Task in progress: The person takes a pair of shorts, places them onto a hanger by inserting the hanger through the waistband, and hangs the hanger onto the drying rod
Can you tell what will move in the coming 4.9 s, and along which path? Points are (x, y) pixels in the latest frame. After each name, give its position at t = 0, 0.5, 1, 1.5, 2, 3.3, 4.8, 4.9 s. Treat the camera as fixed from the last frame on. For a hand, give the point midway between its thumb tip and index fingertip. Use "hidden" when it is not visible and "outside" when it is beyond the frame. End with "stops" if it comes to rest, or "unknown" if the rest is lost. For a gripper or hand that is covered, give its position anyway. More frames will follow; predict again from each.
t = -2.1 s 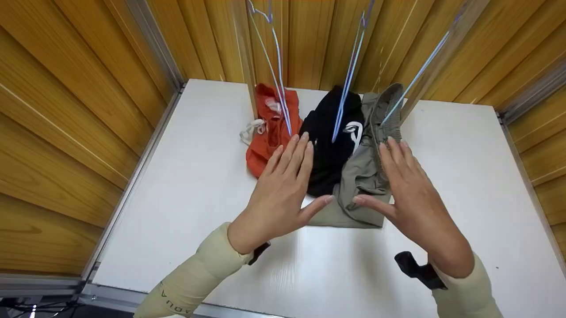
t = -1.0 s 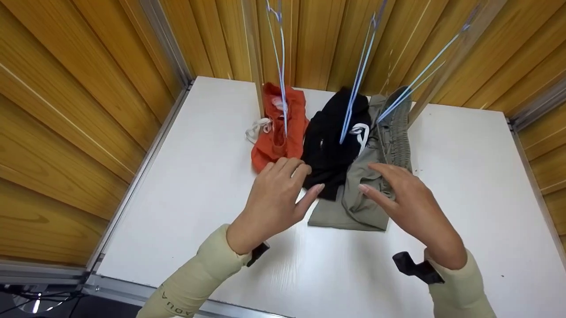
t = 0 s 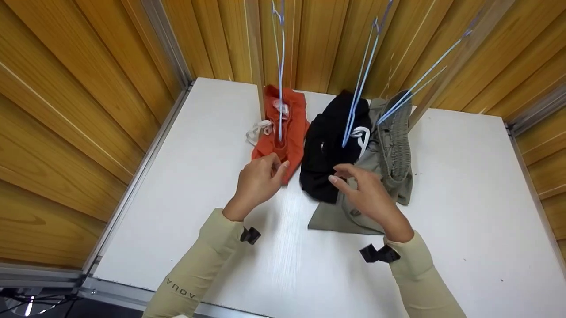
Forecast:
left hand: (289, 171) (282, 154) (280, 143) (281, 140) (282, 141) (286, 148) (305, 171) (305, 172)
right hand: (336, 177) (323, 172) (323, 170) (324, 170) (323, 169) (323, 169) (318, 164) (317, 166)

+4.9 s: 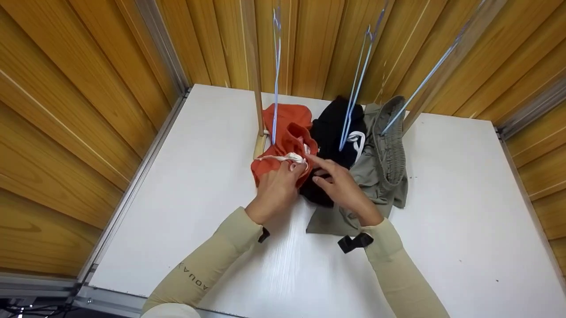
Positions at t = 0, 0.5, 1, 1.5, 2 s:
orange shorts: (286, 144) (290, 150) (291, 156) (292, 162) (297, 170)
right hand: (315, 170) (318, 174) (323, 178) (329, 179) (340, 177)

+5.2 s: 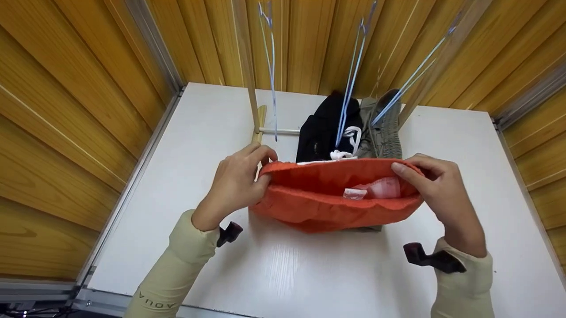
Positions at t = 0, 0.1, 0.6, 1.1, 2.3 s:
orange shorts: hidden (332, 196) (325, 198) (320, 202) (317, 205)

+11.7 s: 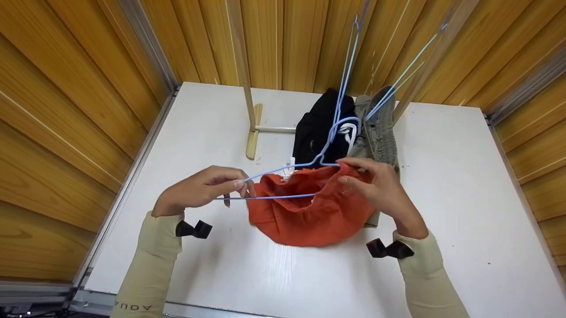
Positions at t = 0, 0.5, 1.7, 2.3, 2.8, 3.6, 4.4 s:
orange shorts: hidden (309, 206) (310, 204) (314, 200) (316, 197) (319, 193) (310, 190)
light blue wire hanger: hidden (302, 178) (303, 175) (309, 170) (318, 165) (326, 157) (326, 159)

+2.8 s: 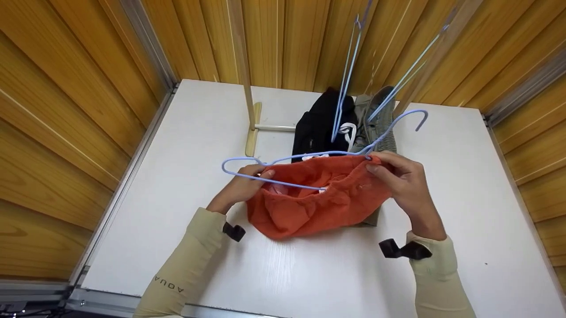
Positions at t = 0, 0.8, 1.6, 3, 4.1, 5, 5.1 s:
orange shorts: (317, 196) (319, 192) (310, 189) (306, 188) (308, 190) (313, 193) (313, 193)
light blue wire hanger: (318, 164) (327, 156) (326, 159) (324, 165) (320, 164) stops
left hand: (281, 177) (270, 167) (255, 160) (253, 156) (261, 159) (278, 169) (279, 170)
right hand: (373, 165) (380, 165) (375, 171) (371, 177) (365, 177) (354, 175) (354, 174)

